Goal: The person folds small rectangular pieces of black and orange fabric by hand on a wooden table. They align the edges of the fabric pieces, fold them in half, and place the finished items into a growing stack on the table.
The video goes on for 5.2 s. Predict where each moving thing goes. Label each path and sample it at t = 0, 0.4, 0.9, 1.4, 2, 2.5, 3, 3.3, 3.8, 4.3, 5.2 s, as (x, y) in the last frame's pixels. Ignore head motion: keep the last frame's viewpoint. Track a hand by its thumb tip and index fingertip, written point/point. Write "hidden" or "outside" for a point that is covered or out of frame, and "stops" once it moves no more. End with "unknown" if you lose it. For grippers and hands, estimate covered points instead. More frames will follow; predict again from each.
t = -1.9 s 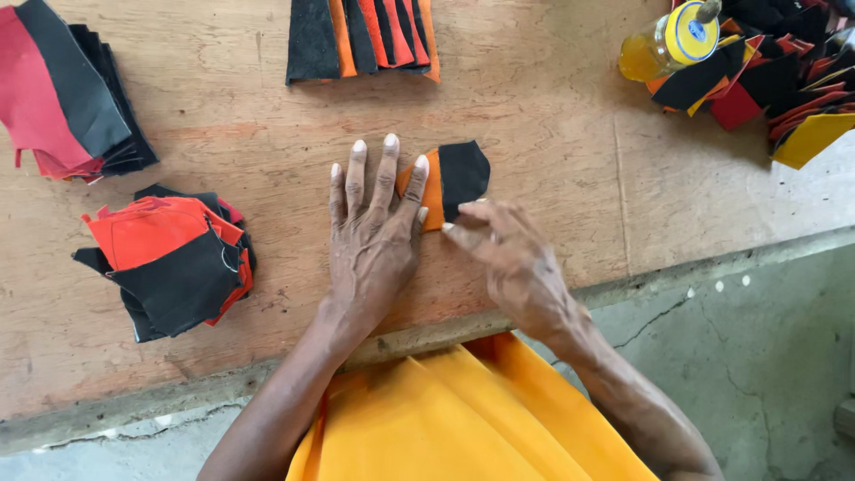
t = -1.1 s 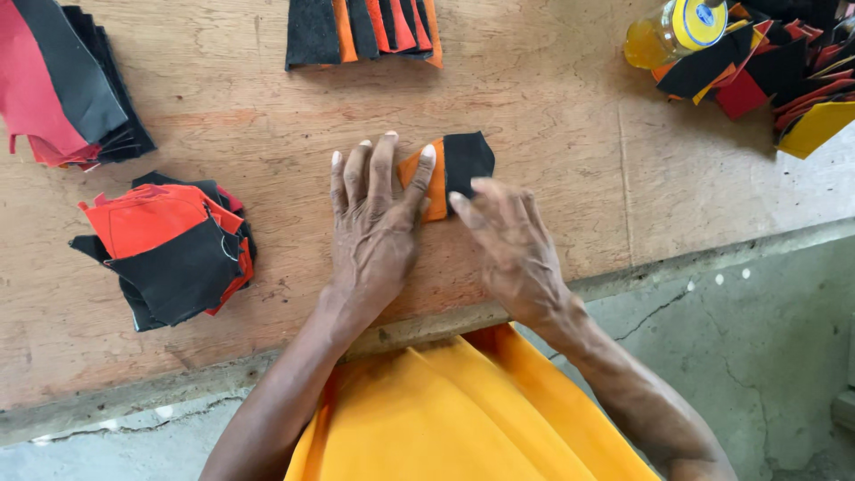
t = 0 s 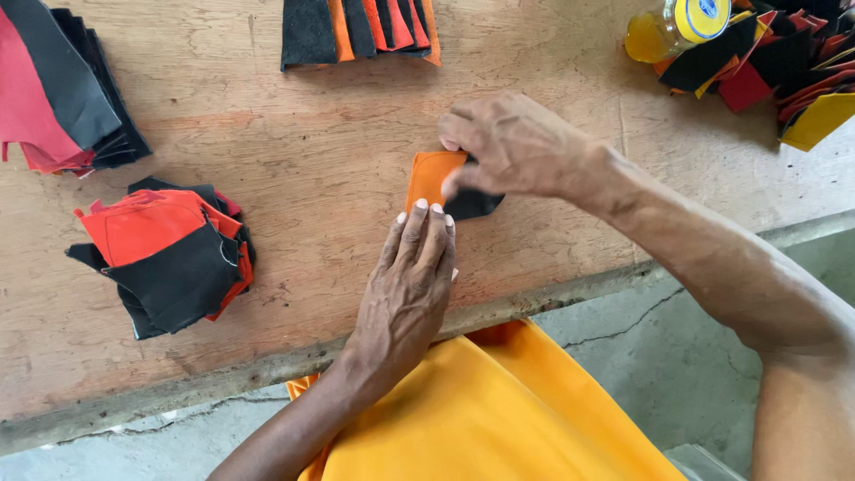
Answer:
joined orange and black fabric panel: (453, 186) (456, 185) (455, 188) (456, 189) (457, 182) (457, 185) (458, 190) (459, 188) (460, 190) (465, 196) (453, 213)
left hand: (450, 271)/(447, 222) (441, 276)/(448, 230) (441, 274)/(447, 228) (449, 277)/(447, 229) (450, 277)/(453, 229) (451, 275)/(454, 223) (451, 278)/(454, 229) (452, 277)/(455, 228) (455, 276)/(456, 229) (469, 202)/(448, 163) (453, 211)/(443, 178)
right hand: (448, 191)/(466, 148) (451, 191)/(469, 144) (447, 195)/(467, 142) (447, 187)/(465, 142) (459, 168)/(463, 133) (452, 191)/(463, 141) (464, 151)/(468, 144) (466, 163)/(473, 140) (469, 158)/(471, 141) (477, 191)/(468, 156) (465, 177)/(456, 147)

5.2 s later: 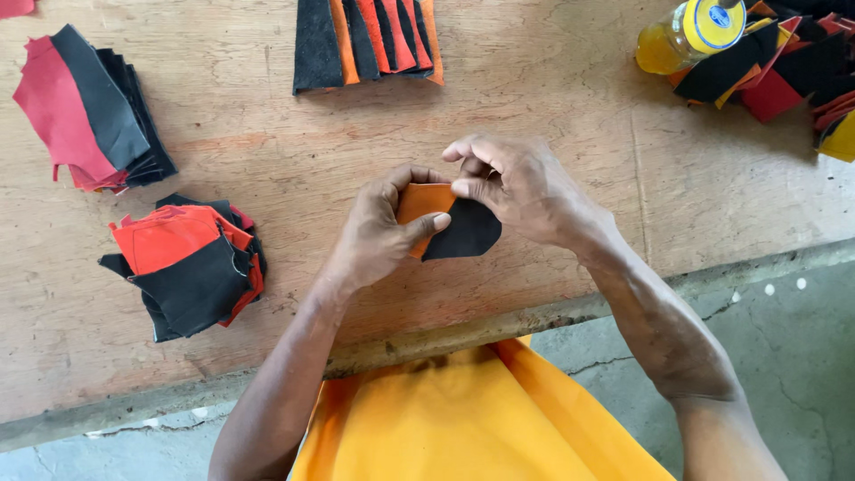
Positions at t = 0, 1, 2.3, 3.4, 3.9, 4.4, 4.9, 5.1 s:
joined orange and black fabric panel: (449, 220) (437, 217) (434, 216) (437, 216) (417, 180) (409, 179) (420, 179) (426, 182)
left hand: (448, 219)/(441, 186) (422, 228)/(436, 177) (435, 203)/(432, 181) (437, 205)/(429, 171) (432, 213)/(423, 179) (437, 206)/(433, 192) (442, 213)/(442, 198) (444, 215)/(444, 200)
right hand: (459, 185)/(452, 156) (464, 205)/(460, 180) (452, 165)/(453, 163) (477, 164)/(483, 180) (460, 186)/(459, 190) (459, 197)/(461, 185) (461, 198)/(465, 189) (472, 199)/(474, 195)

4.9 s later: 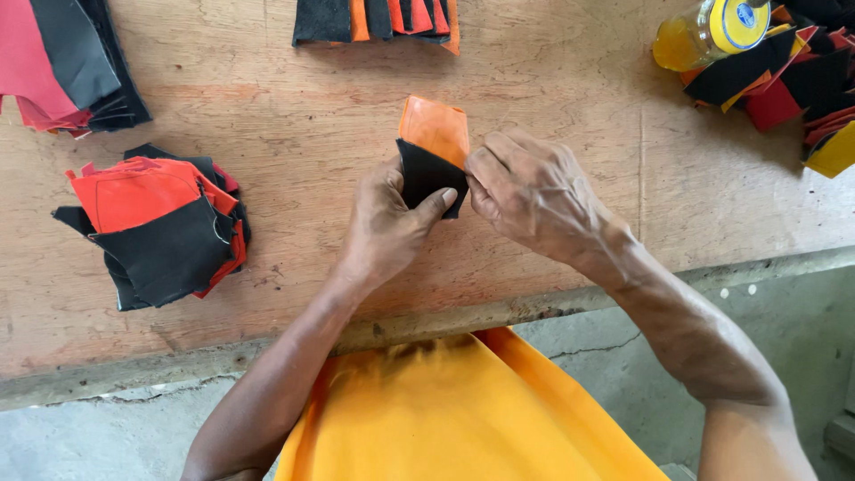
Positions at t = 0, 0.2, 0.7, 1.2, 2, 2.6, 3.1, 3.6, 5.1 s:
joined orange and black fabric panel: (433, 155) (438, 159) (425, 149) (422, 163) (383, 228) (130, 215) (182, 194) (175, 189) (175, 189)
small orange fabric piece: (454, 25) (454, 25) (454, 25) (454, 25) (454, 25) (454, 25) (454, 25) (454, 25) outside
small black fabric piece: (445, 12) (445, 12) (445, 12) (445, 12) (445, 12) (445, 12) (445, 12) (445, 12) outside
left hand: (452, 193)/(453, 177) (454, 195)/(454, 180) (447, 184)/(433, 146) (393, 142)/(408, 169) (333, 199)/(309, 181) outside (150, 230)/(56, 157) (277, 254)/(216, 169) (438, 37)/outside
right hand: (472, 179)/(478, 170) (482, 182)/(485, 178) (464, 167)/(470, 176) (453, 189)/(456, 201) (452, 218)/(430, 203) (136, 231)/(137, 136) (197, 218)/(189, 144) (345, 137)/(343, 102) (444, 40)/outside

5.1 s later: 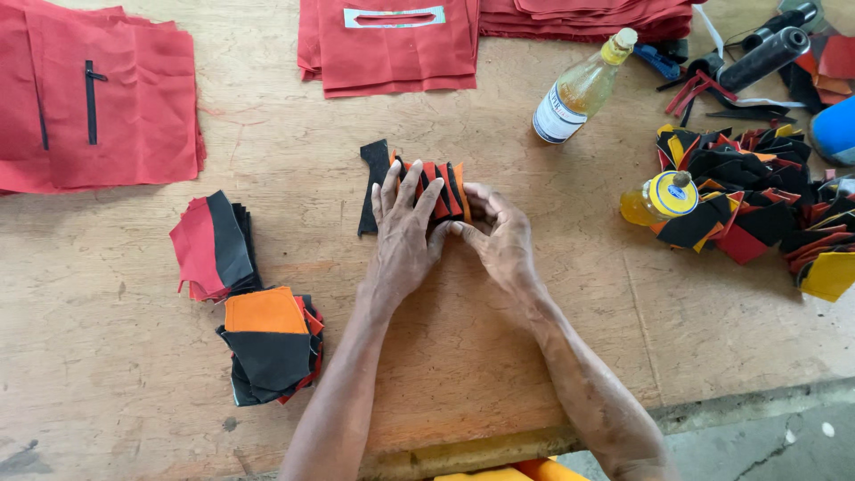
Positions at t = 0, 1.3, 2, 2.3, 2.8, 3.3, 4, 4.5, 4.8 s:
small orange fabric piece: (462, 191) (471, 250) (451, 303) (486, 259) (482, 267) (474, 275) stops
small black fabric piece: (453, 188) (449, 242) (434, 259) (438, 254) (430, 278) (431, 279) stops
left hand: (448, 226)/(439, 178) (451, 245)/(456, 230) (421, 234)/(432, 236) (431, 246)/(414, 232) (436, 258)/(429, 246) (441, 261)/(431, 247) (442, 263)/(431, 249) stops
right hand: (452, 226)/(463, 186) (495, 258)/(487, 239) (460, 306)/(458, 298) (486, 249)/(490, 225) (478, 253)/(477, 235) (468, 258)/(466, 245) (464, 260)/(462, 248) stops

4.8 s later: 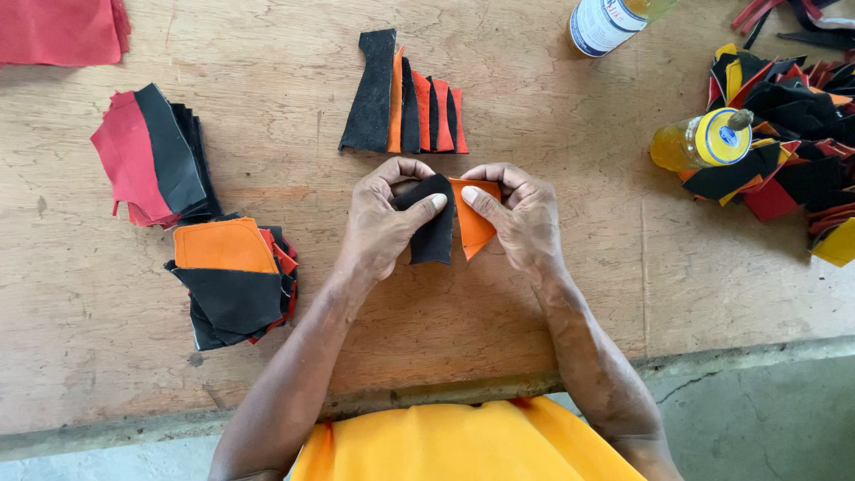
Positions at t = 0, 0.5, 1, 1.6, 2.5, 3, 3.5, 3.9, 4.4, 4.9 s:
small orange fabric piece: (476, 215) (476, 218) (476, 226) (477, 223) (476, 219) (480, 198) (450, 202) (441, 204) stops
small black fabric piece: (427, 218) (430, 220) (430, 221) (432, 220) (428, 221) (444, 220) (498, 206) (485, 203) stops
left hand: (443, 196)/(433, 178) (444, 197)/(434, 179) (451, 200)/(445, 182) (451, 202)/(446, 182) (447, 205)/(435, 177) (448, 203)/(436, 180) (466, 226)/(460, 187) (446, 200)/(444, 188) (446, 197)/(442, 181) (444, 197)/(442, 180)
right hand: (467, 194)/(467, 178) (464, 194)/(466, 181) (466, 196)/(466, 191) (467, 205)/(462, 191) (462, 210)/(468, 183) (479, 189)/(485, 159) (489, 205)/(489, 174) (470, 218)/(479, 174) (471, 209)/(471, 171) (468, 210)/(468, 176)

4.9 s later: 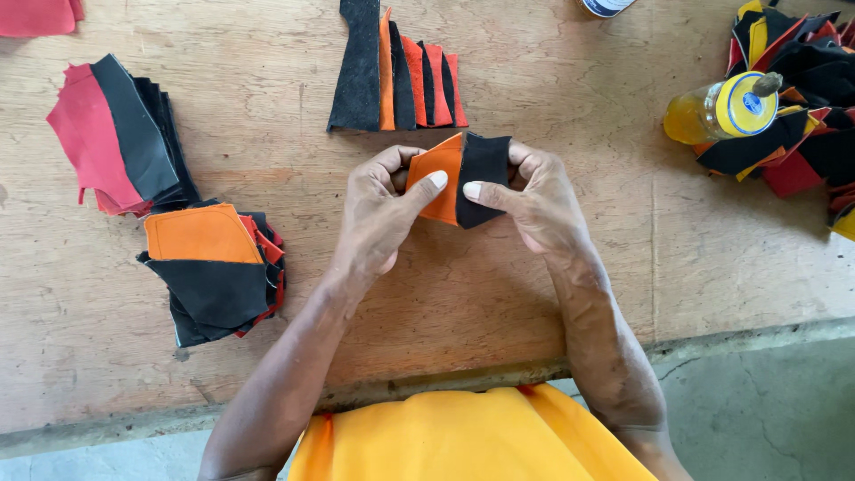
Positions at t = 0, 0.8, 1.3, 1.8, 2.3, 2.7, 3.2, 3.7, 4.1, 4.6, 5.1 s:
small orange fabric piece: (436, 180) (430, 188) (427, 196) (429, 196) (430, 204) (429, 204) (430, 205) stops
small black fabric piece: (484, 179) (479, 188) (478, 194) (479, 194) (480, 202) stops
left hand: (444, 178)/(440, 158) (448, 185)/(441, 164) (440, 180)/(418, 152) (444, 183)/(420, 156) (446, 185)/(431, 151) (442, 175)/(439, 159) (444, 180)/(442, 162) (448, 181)/(447, 162) (447, 178)/(445, 151) (448, 181)/(448, 166) (445, 168)/(451, 165)
right hand: (469, 191)/(469, 154) (468, 195)/(467, 163) (472, 184)/(470, 162) (472, 182)/(470, 162) (470, 186)/(469, 160) (469, 184)/(474, 159) (469, 186)/(470, 164) (469, 190)/(468, 169) (475, 180)/(471, 167) (460, 184)/(459, 180) (464, 171)/(464, 160)

